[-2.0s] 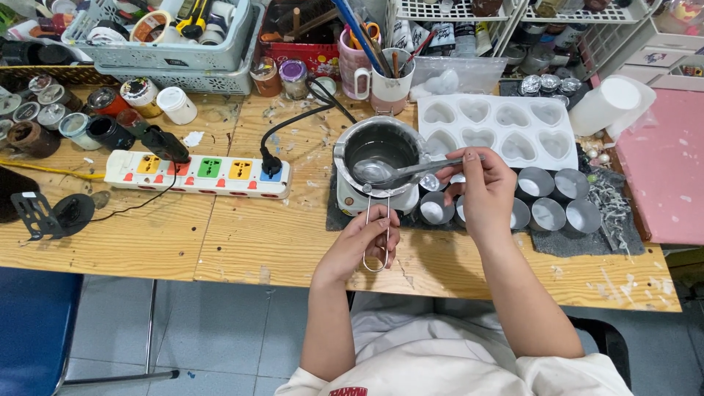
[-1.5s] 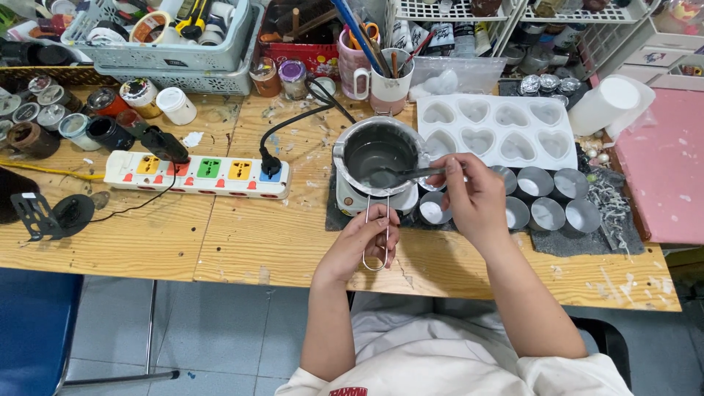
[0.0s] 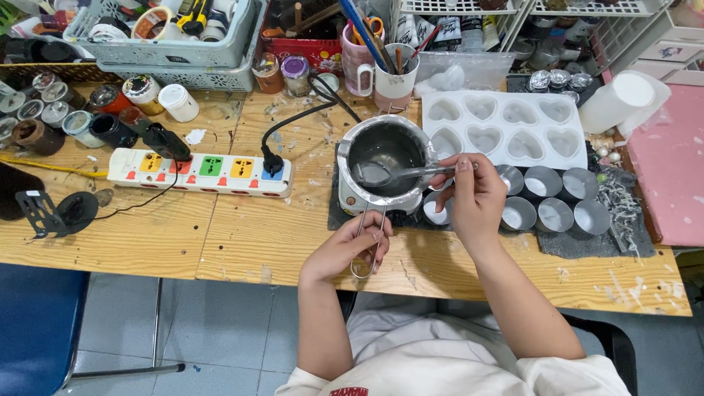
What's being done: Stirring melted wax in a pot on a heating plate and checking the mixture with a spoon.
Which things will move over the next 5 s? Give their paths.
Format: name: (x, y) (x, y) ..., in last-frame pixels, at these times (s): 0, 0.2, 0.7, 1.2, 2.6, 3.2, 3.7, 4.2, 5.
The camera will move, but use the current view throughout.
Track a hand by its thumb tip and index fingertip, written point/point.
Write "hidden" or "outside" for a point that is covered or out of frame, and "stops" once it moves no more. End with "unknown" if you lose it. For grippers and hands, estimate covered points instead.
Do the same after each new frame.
metal spoon: (407, 173) (409, 177) (407, 188) (404, 192) (419, 172) (431, 173) (669, 182) (626, 163) (406, 148)
left hand: (381, 232)/(387, 234) (382, 231)/(389, 232) (384, 230)/(391, 230) (383, 229)/(392, 229) (379, 221)/(390, 224) (383, 212)/(395, 221) (401, 208)/(408, 228) (391, 210)/(408, 214) (369, 219)/(393, 220)
right hand: (463, 161)/(446, 164) (461, 173)/(447, 174) (452, 202)/(439, 198) (441, 209)/(432, 208) (478, 168)/(460, 171) (494, 169)/(473, 169) outside/(702, 213) (702, 199)/(682, 189) (422, 165)/(418, 155)

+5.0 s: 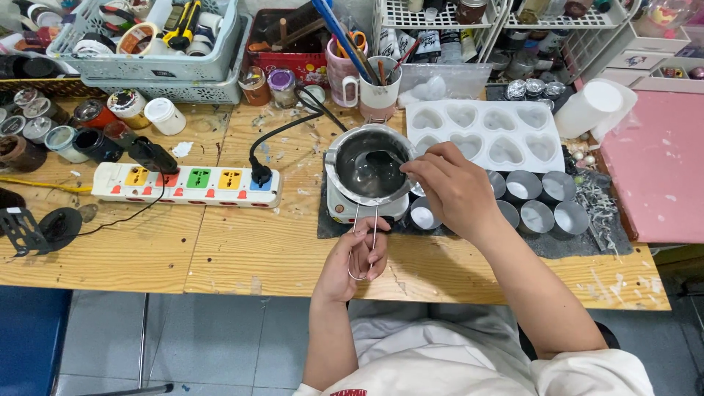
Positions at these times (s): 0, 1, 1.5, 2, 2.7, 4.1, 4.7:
metal spoon: (396, 161) (387, 166) (379, 184) (373, 183) (386, 181) (385, 186) (385, 165)
right hand: (411, 177)/(407, 167) (402, 180)/(399, 173) (405, 196)/(394, 186) (401, 194)/(388, 185) (407, 193)/(395, 184) (406, 187)/(402, 183) (406, 178)/(399, 171)

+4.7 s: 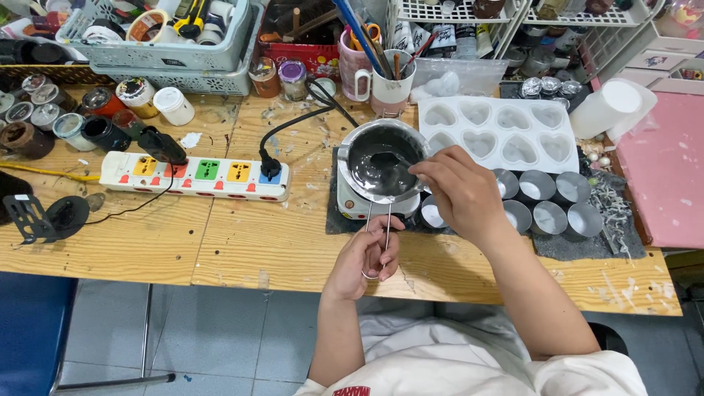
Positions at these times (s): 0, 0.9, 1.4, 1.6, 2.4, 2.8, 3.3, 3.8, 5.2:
metal spoon: (400, 162) (393, 167) (389, 167) (388, 165) (402, 165) (405, 161) (401, 178) (398, 172) (405, 161)
right hand: (422, 176)/(415, 168) (409, 187)/(405, 177) (408, 182)/(405, 173) (403, 181)/(399, 173) (417, 183)/(412, 173) (420, 179)/(415, 172) (419, 186)/(415, 180) (416, 185)/(412, 178) (421, 174)/(414, 167)

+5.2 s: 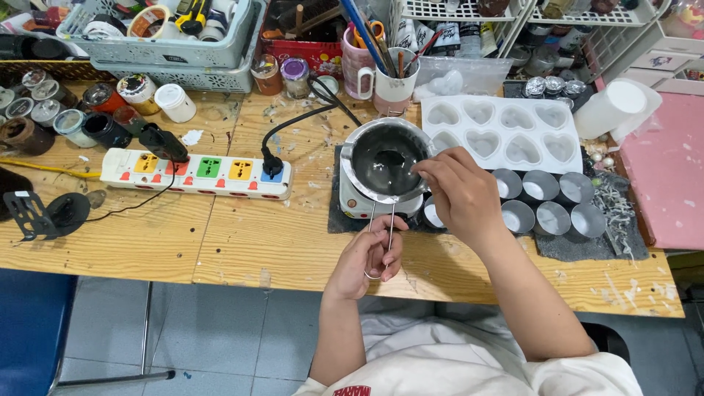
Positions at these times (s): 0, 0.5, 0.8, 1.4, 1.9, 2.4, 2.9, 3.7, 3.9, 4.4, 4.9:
metal spoon: (408, 161) (415, 156) (419, 156) (418, 155) (407, 159) (415, 159) (429, 150) (416, 161) (416, 159) (430, 165) (409, 176)
left hand: (382, 231)/(403, 229) (381, 232)/(403, 229) (381, 232)/(403, 229) (381, 232)/(403, 229) (382, 232)/(404, 229) (383, 232)/(405, 229) (383, 233)/(405, 230) (378, 235)/(399, 235) (376, 235)/(396, 236) (369, 235)/(392, 239) (369, 237)/(392, 239)
right hand: (424, 174)/(418, 166) (436, 166)/(432, 162) (433, 161)/(428, 159) (436, 153)/(433, 152) (436, 144)/(429, 149) (457, 148)/(448, 151) (457, 147)/(449, 147) (463, 147)/(446, 152) (472, 145)/(456, 149) (452, 177)/(446, 173) (456, 167)/(440, 171)

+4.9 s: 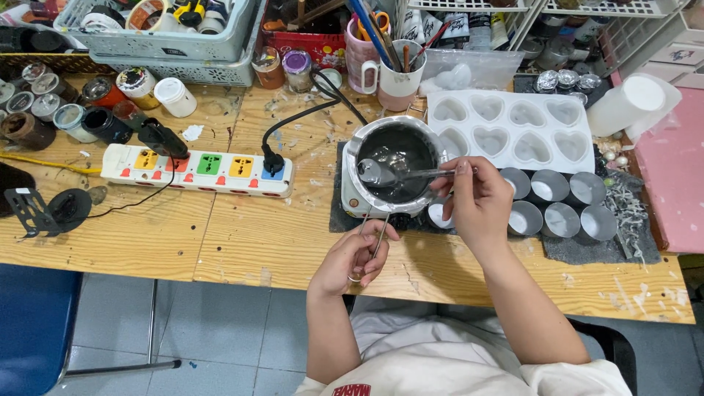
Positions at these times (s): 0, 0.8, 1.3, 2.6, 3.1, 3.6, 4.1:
metal spoon: (411, 174) (415, 166) (425, 176) (424, 179) (424, 191) (420, 192) (421, 182)
right hand: (460, 164)/(444, 168) (459, 161)/(443, 161) (468, 162)/(452, 165) (476, 170)/(458, 174) (479, 192)/(459, 192) (472, 206)/(457, 205) (486, 164)/(465, 172)

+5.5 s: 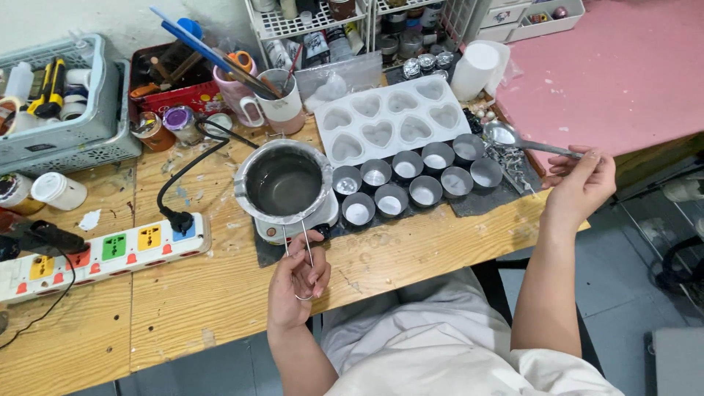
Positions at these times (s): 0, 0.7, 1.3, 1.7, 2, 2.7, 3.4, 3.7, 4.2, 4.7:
metal spoon: (532, 145) (523, 159) (522, 166) (526, 141) (508, 105) (310, 179) (321, 177) (322, 184) (314, 164) (318, 187)
left hand: (300, 252)/(320, 240) (298, 252)/(319, 240) (296, 255)/(317, 247) (296, 259)/(317, 253) stops
right hand: (596, 150)/(574, 151) (540, 169)/(538, 158) (532, 182)/(534, 176) (553, 164)/(554, 166) (556, 133)/(547, 132) (340, 186)/(335, 183) (343, 173)/(339, 172) (348, 165)/(342, 169) (345, 166)/(341, 166) (354, 161)/(348, 165)

